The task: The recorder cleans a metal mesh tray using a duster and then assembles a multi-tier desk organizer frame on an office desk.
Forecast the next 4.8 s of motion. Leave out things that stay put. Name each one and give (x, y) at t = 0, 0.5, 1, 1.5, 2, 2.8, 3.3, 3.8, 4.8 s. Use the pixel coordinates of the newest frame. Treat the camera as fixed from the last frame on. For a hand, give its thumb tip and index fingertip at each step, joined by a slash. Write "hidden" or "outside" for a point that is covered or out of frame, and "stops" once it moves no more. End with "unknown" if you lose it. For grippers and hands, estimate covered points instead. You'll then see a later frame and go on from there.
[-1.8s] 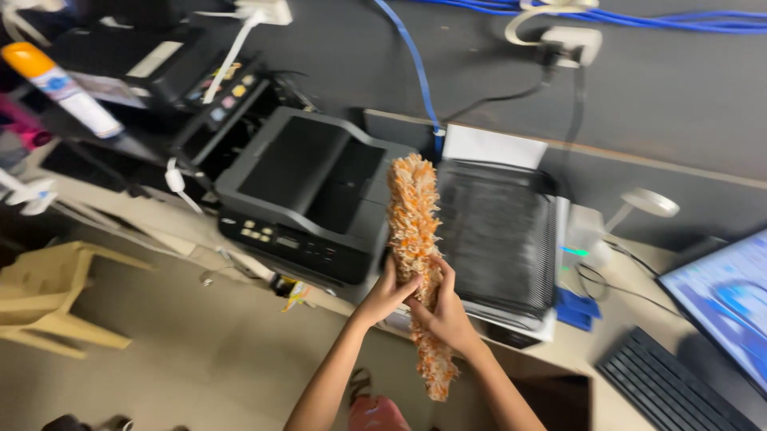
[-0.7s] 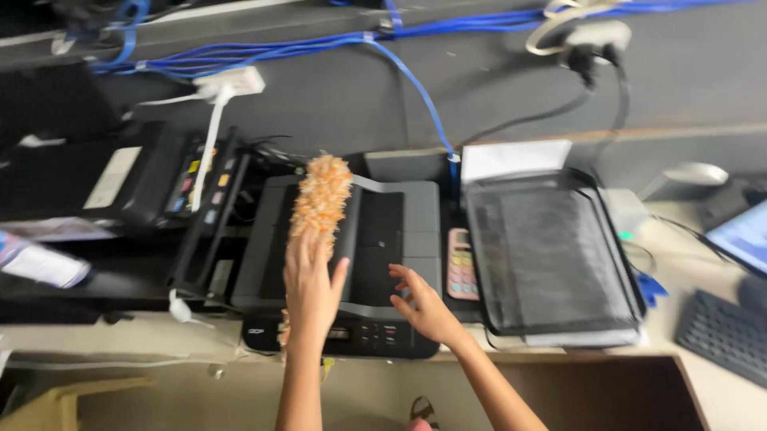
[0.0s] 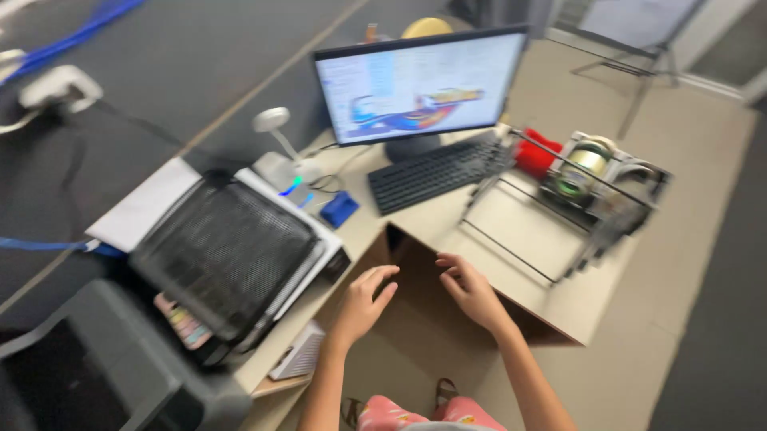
black wire organizer frame: (554, 210) (554, 210) (544, 193) (529, 211) (521, 220) (501, 219) (500, 217) (515, 216) (496, 225)
black metal mesh tray: (225, 257) (225, 257) (225, 257) (225, 257) (225, 257) (225, 257) (225, 257) (225, 257) (199, 280)
left hand: (394, 286)/(395, 269) (473, 177)/(475, 168) (484, 144)/(480, 131) (459, 175)/(455, 172) (441, 231)/(438, 230) (451, 259)/(450, 256) (456, 256)/(458, 256) (427, 272)/(429, 271) (245, 375)/(247, 368)
right hand: (442, 280)/(438, 257) (608, 224)/(626, 211) (620, 212)/(632, 206) (618, 201)/(631, 191) (589, 171)/(589, 162) (560, 151)/(547, 144) (551, 157)/(547, 141) (471, 254)/(458, 231) (283, 282)/(283, 287)

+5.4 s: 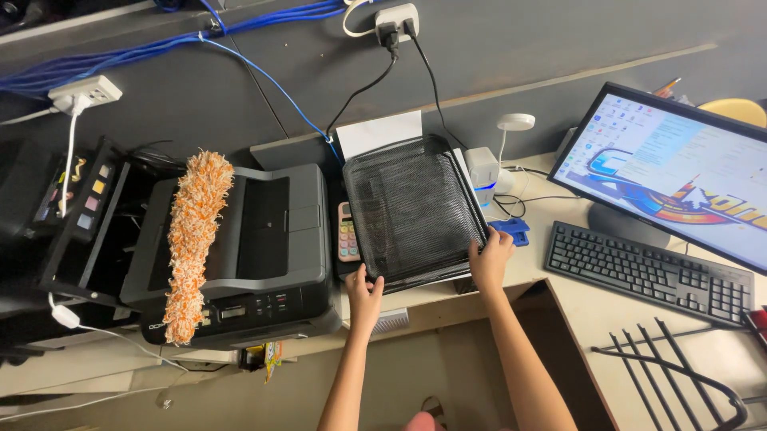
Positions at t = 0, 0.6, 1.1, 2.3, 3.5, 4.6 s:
black wire organizer frame: (713, 377) (713, 377) (713, 377) (713, 377) (715, 341) (713, 340)
black metal mesh tray: (413, 212) (419, 213) (507, 332) outside outside outside
left hand: (381, 278)/(364, 262) (370, 275)/(361, 263) (377, 341)/(374, 323) (700, 410)/(711, 397) (665, 338)/(698, 319) (663, 338)/(695, 317)
right hand: (474, 241)/(491, 226) (491, 242)/(494, 234) (609, 323)/(606, 290) outside outside outside

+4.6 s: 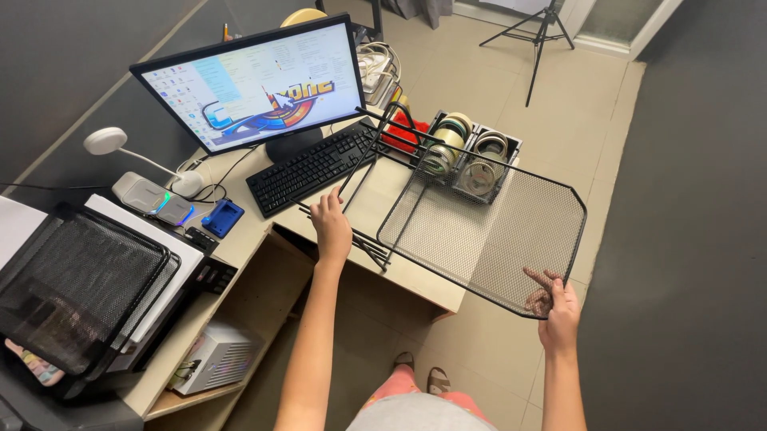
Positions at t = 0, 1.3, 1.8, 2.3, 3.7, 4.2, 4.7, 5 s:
black wire organizer frame: (368, 189) (371, 188) (370, 188) (369, 190) (367, 190) (368, 189) (373, 184) (398, 180)
black metal mesh tray: (483, 233) (438, 213) (436, 213) (436, 216) (429, 215) (425, 213) (426, 224) (445, 216)
left hand: (340, 215)/(337, 188) (338, 217)/(338, 187) (338, 215)/(336, 186) (339, 216)/(337, 187) (335, 216)/(335, 188) (335, 219)/(333, 190) (343, 225)/(301, 219) (404, 252)/(364, 260)
right hand: (560, 279)/(547, 272) (502, 252)/(490, 249) (543, 241)/(536, 236) (525, 226)/(508, 220) (573, 242)/(560, 238) (520, 191)/(532, 184) (434, 137)/(428, 120) (397, 132)/(386, 108)

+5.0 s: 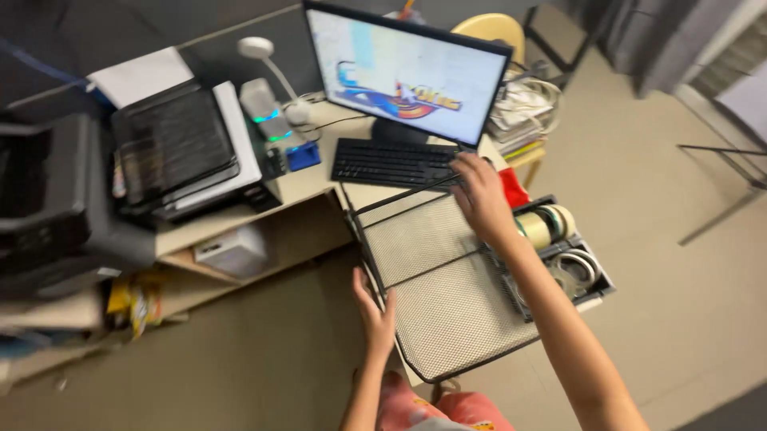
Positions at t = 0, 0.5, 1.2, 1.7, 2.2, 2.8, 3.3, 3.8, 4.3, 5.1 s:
black wire organizer frame: (419, 227) (427, 235) (426, 244) (426, 244) (428, 240) (427, 239) (424, 241) (445, 239) (419, 229) (422, 224)
black metal mesh tray: (446, 285) (433, 274) (434, 279) (434, 278) (435, 271) (432, 269) (430, 269) (453, 269) (441, 263) (440, 260)
left hand: (391, 287)/(355, 269) (400, 327)/(411, 318) (396, 328)/(409, 321) (397, 326)/(411, 319) (396, 321)/(409, 314) (394, 315)/(408, 308) (394, 316)/(407, 309) (442, 229)/(434, 214) (488, 158)/(480, 154) (485, 160)/(478, 154)
right hand: (451, 186)/(456, 158) (328, 215)/(339, 210) (336, 213)/(344, 210) (337, 215)/(345, 212) (338, 214)/(346, 212) (335, 217)/(344, 212) (334, 216)/(343, 213) (501, 226)/(505, 200) (527, 266)/(518, 267) (520, 262)/(513, 267)

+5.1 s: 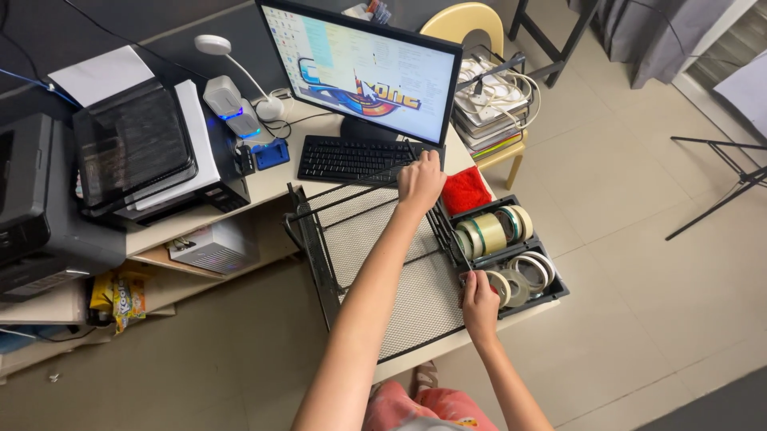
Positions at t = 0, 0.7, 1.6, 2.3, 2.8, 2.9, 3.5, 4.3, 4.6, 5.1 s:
black metal mesh tray: (389, 271) (391, 267) (390, 275) (366, 270) (360, 264) (359, 263) (355, 262) (361, 274) (370, 271) (368, 268)
left hand: (439, 168)/(432, 162) (441, 166)/(433, 161) (413, 172)/(402, 148) (288, 211)/(287, 200) (291, 208)/(292, 201) (290, 209)/(291, 201) (294, 209)/(295, 202) (310, 216)/(299, 207) stops
right hand: (471, 272)/(466, 277) (472, 316)/(486, 297) (459, 323)/(463, 308) (369, 380)/(365, 366) (357, 366)/(354, 354) (353, 344)/(352, 334) (348, 334)/(345, 323) (329, 327)/(334, 293) (353, 324)/(340, 296) (350, 320)/(340, 293)

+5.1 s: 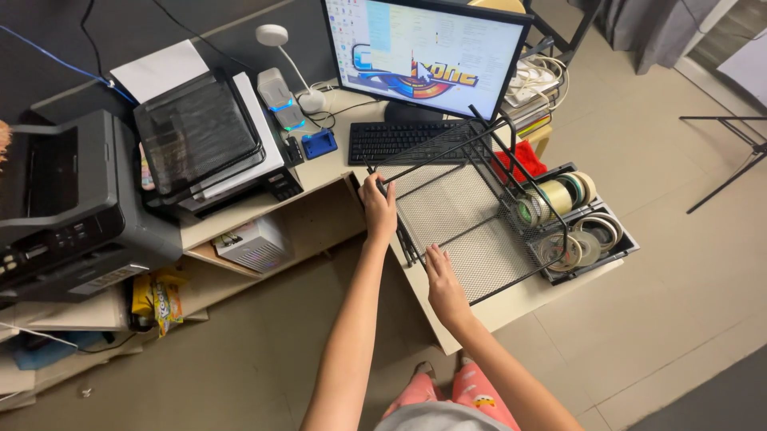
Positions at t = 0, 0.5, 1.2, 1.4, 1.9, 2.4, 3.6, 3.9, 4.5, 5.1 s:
left hand: (394, 183)/(382, 175) (394, 184)/(382, 177) (393, 184)/(382, 178) (394, 183)/(382, 178) (393, 184)/(381, 178) (399, 186)/(385, 174) (507, 127)/(500, 133) stops
right hand: (438, 277)/(427, 252) (437, 277)/(425, 253) (434, 271)/(424, 249) (434, 273)/(424, 248) (434, 271)/(422, 249) (489, 232)/(494, 214) (530, 211)/(533, 223) (528, 211)/(530, 222) (528, 211)/(533, 223) (539, 217)/(533, 230)

